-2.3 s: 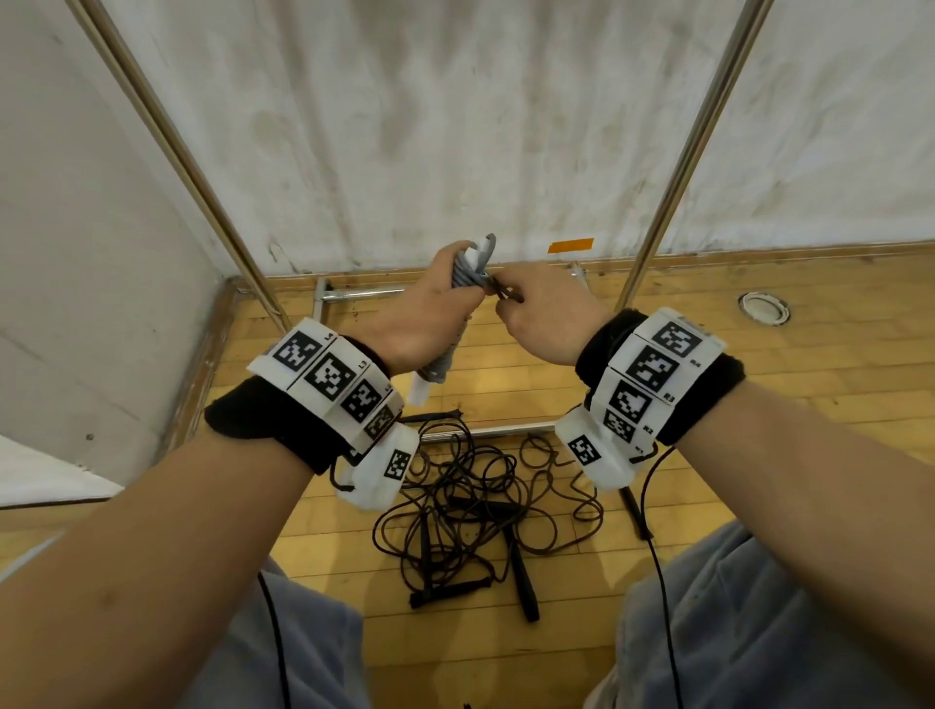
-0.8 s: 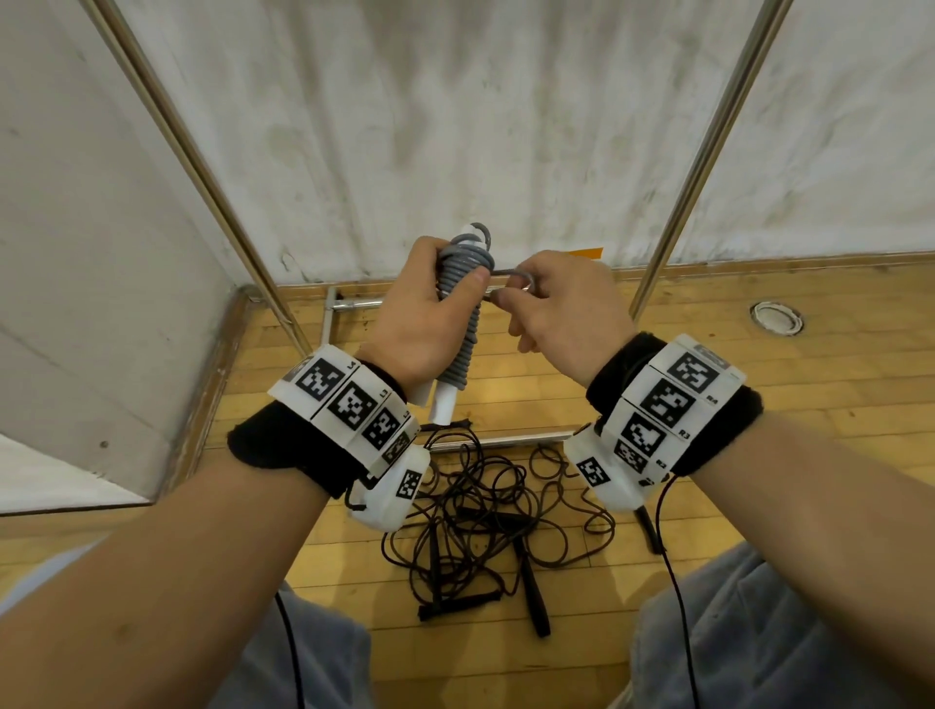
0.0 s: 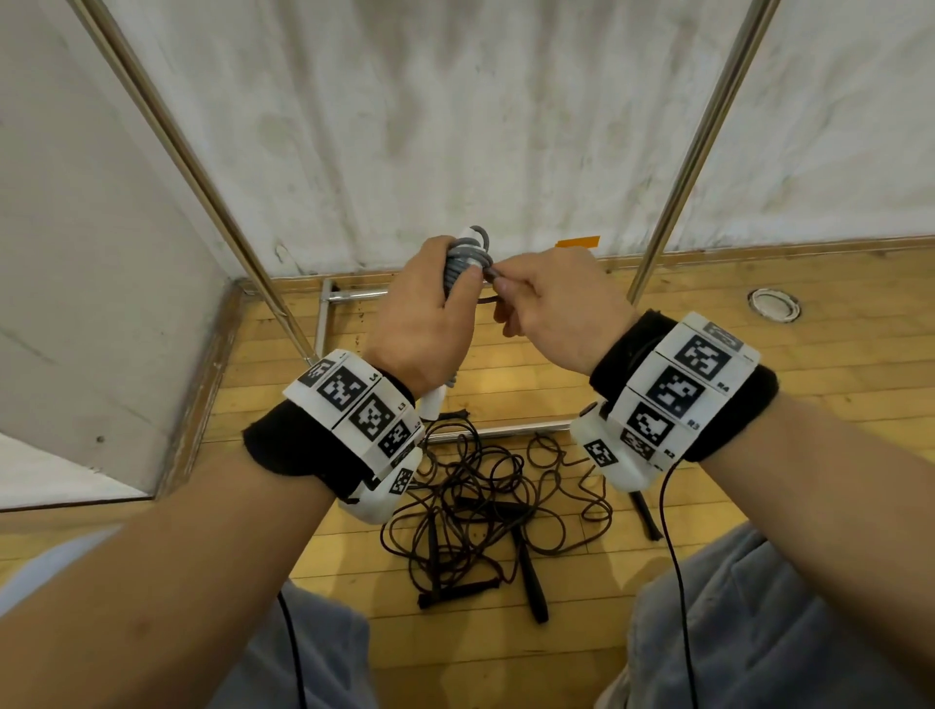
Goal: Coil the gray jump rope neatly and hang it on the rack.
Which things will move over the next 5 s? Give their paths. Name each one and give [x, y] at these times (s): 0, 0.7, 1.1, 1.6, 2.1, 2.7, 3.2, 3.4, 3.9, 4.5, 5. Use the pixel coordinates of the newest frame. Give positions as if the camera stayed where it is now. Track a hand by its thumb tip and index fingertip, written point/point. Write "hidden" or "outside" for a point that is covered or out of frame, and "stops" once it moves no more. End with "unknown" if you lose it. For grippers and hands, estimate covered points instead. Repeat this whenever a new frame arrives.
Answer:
gray jump rope with white handles: [460, 285] [464, 294] [464, 307] [453, 307] [462, 312] [469, 307] [461, 253] [468, 246] [469, 277] [459, 273] [457, 321]
left hand: [472, 261]/[470, 250] [495, 281]/[487, 253] [503, 288]/[504, 259] [481, 266]/[476, 253] [459, 228]/[480, 260] [464, 242]/[476, 256] [462, 220]/[466, 214] [469, 221]/[477, 210] [521, 250]/[484, 254] [505, 243]/[482, 266] [493, 250]/[487, 282]
right hand: [497, 272]/[497, 301] [497, 271]/[498, 261] [507, 281]/[513, 270] [484, 277]/[486, 265] [491, 278]/[495, 275] [493, 269]/[503, 267] [487, 229]/[483, 249] [509, 237]/[494, 257] [514, 239]/[509, 265] [531, 218]/[514, 239] [553, 196]/[534, 216]

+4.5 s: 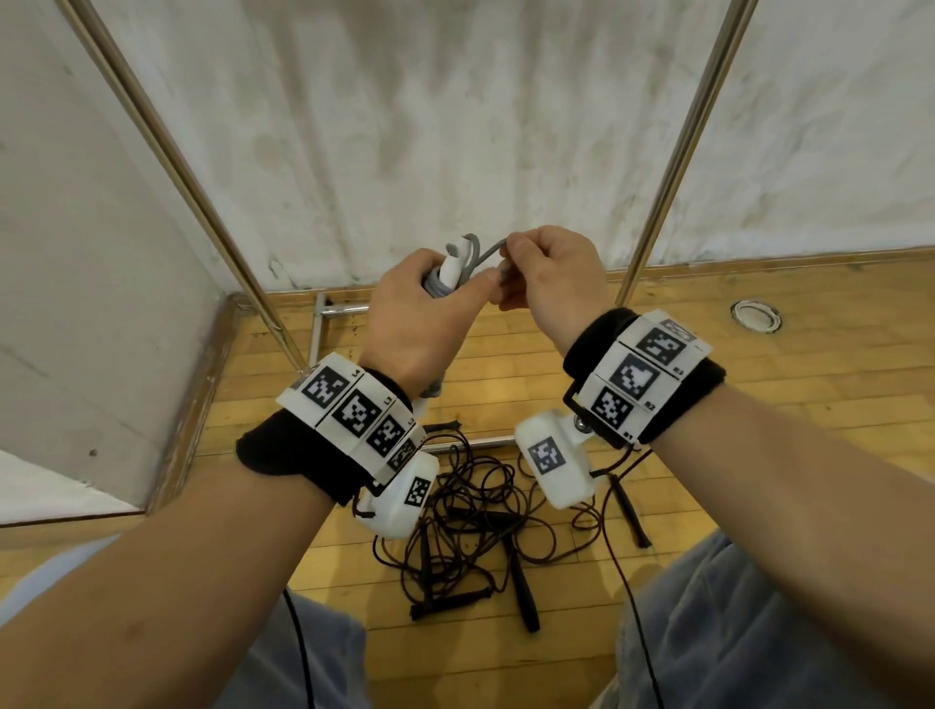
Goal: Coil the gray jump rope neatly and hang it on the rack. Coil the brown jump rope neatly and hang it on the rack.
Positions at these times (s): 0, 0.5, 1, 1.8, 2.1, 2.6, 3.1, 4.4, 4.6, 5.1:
gray jump rope with white handles: [446, 289] [444, 334] [441, 331] [459, 278] [444, 75] outside outside hidden hidden hidden
left hand: [488, 262]/[467, 283] [478, 268]/[473, 297] [484, 255]/[478, 296] [455, 213]/[467, 221] outside unknown
right hand: [513, 237]/[498, 257] [533, 217]/[516, 236] [512, 226]/[490, 240] [520, 141]/[497, 140] outside unknown

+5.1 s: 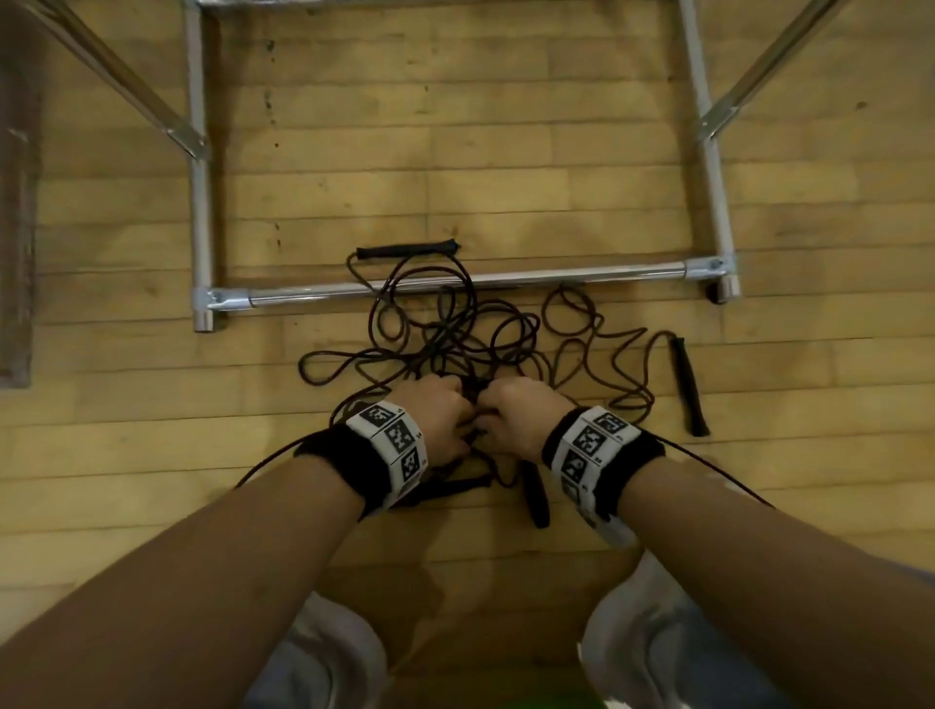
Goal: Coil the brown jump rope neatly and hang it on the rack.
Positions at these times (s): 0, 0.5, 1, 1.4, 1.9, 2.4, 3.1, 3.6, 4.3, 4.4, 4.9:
brown jump rope with dark handles: [541, 344] [503, 248] hidden hidden hidden hidden hidden hidden hidden hidden hidden
left hand: [475, 437]/[471, 425] [458, 185]/[441, 216] unknown
right hand: [474, 420]/[478, 420] [514, 186]/[517, 210] unknown

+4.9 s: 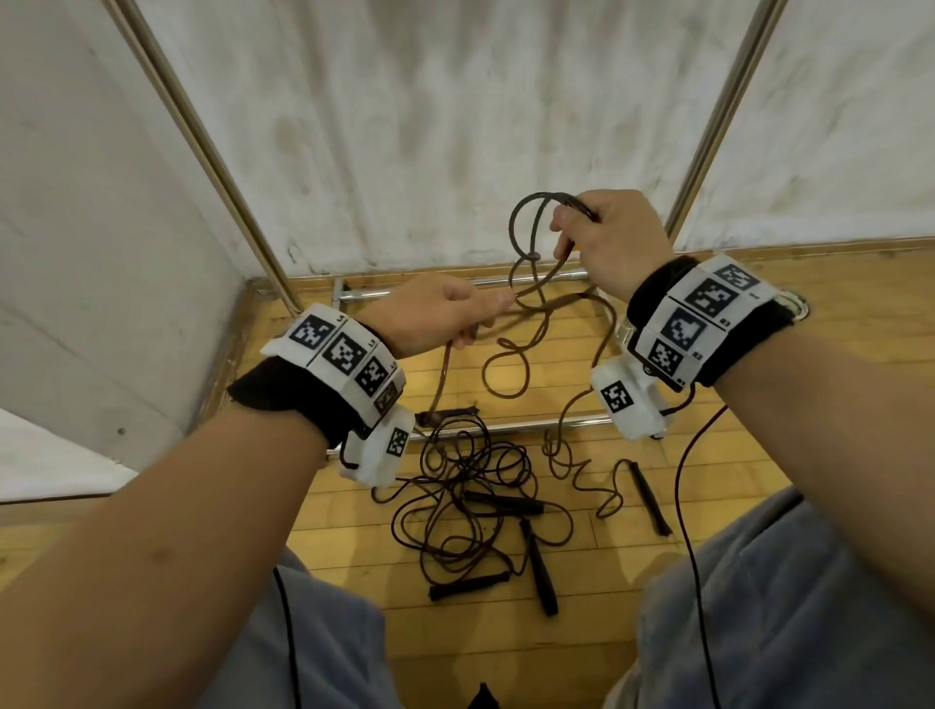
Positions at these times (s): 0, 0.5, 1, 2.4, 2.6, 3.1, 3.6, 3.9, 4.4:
brown jump rope with dark handles: [533, 300] [542, 303] [524, 303] [494, 302] [508, 293] [508, 288] [461, 274] [495, 288] [441, 280]
left hand: [517, 286]/[487, 334] [497, 272]/[491, 307] [552, 309]/[545, 326] [511, 326]/[508, 326] [511, 320]/[511, 317] [510, 273]/[511, 294] [451, 236]/[449, 248] [510, 297]/[503, 320] [419, 176]/[444, 201]
right hand: [562, 203]/[549, 239] [548, 196]/[530, 236] [523, 191]/[484, 245] [509, 246]/[507, 270] [529, 218]/[516, 240] [560, 183]/[517, 236] [501, 305]/[495, 326] [524, 227]/[510, 248] [497, 344]/[499, 363]

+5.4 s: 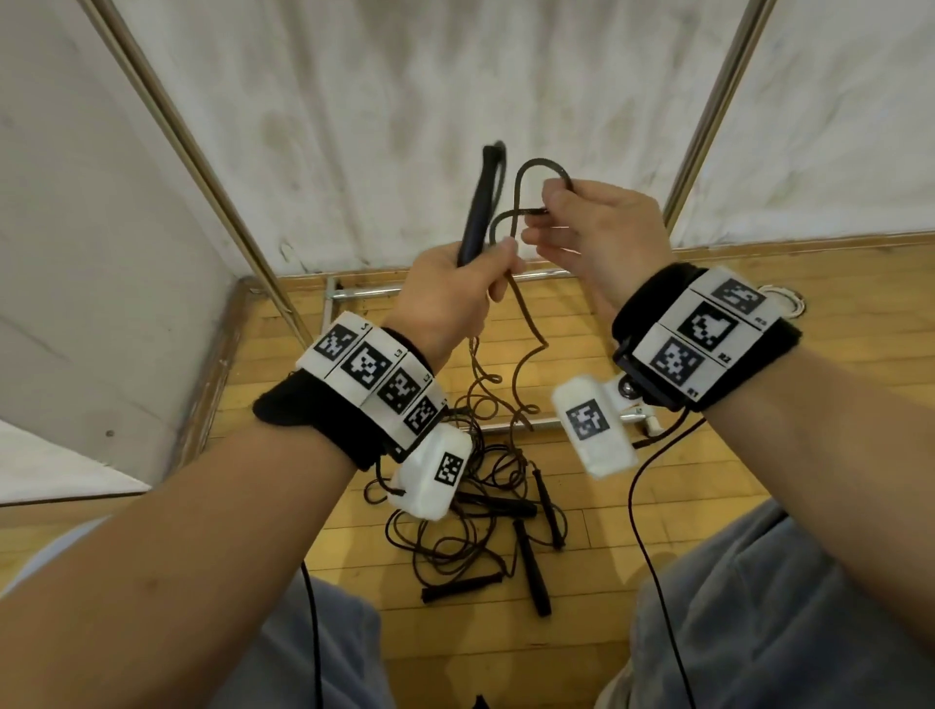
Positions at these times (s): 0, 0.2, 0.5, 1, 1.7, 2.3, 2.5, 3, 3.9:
brown jump rope with dark handles: [500, 278] [456, 271] [419, 267] [529, 282] [445, 282] [484, 300] [495, 301] [468, 308] [494, 279]
left hand: [509, 241]/[515, 271] [448, 187]/[463, 218] [367, 146]/[401, 178] [548, 293]/[537, 308] [410, 181]/[426, 205] [500, 289]/[491, 296] [502, 274]/[502, 299] [473, 237]/[461, 273] [482, 296]/[475, 312]
right hand: [543, 187]/[532, 193] [471, 316]/[465, 329] [503, 343]/[504, 365] [569, 189]/[555, 208] [485, 383]/[490, 380] [540, 216]/[532, 226] [559, 196]/[542, 219] [500, 266]/[501, 293] [513, 224]/[505, 264]

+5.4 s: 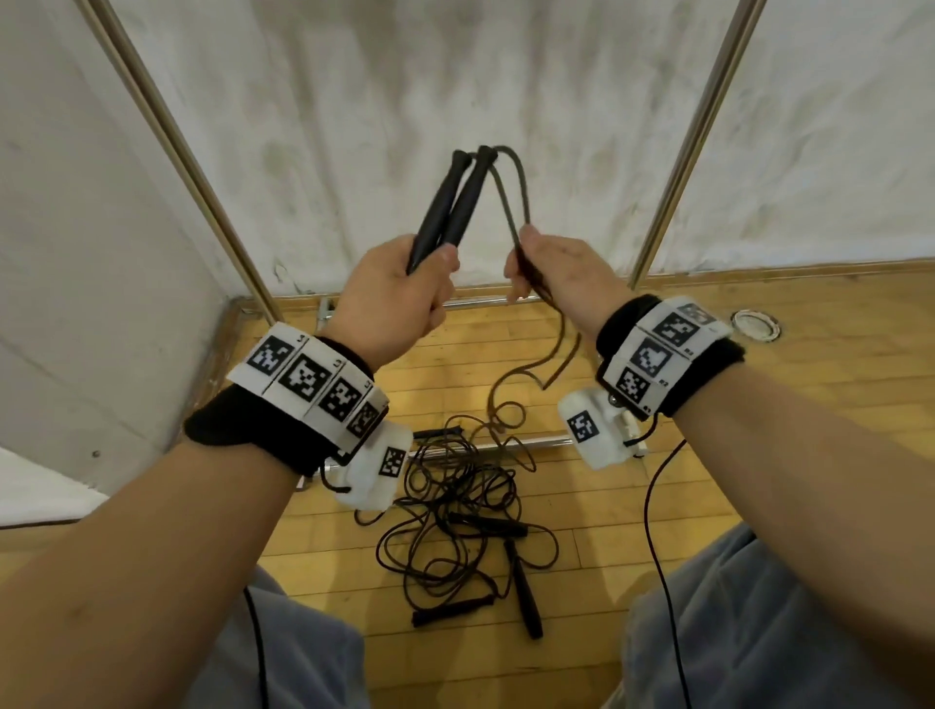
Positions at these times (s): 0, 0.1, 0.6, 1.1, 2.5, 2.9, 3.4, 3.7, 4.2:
brown jump rope with dark handles: [475, 241] [457, 237] [431, 244] [426, 266] [488, 348] [498, 319] [443, 285] [437, 290] [440, 301]
left hand: [446, 248]/[453, 267] [443, 232]/[446, 251] [416, 226]/[424, 236] [424, 237]/[441, 253] [469, 374]/[463, 373] [477, 343]/[493, 330] [440, 277]/[438, 289] [429, 282]/[412, 286] [432, 298]/[416, 307]
right hand: [524, 223]/[504, 273] [496, 266]/[479, 286] [464, 303]/[457, 325] [419, 343]/[444, 383] [492, 268]/[502, 289] [516, 271]/[532, 305] [467, 306]/[476, 359] [441, 333]/[476, 377] [429, 344]/[470, 380]

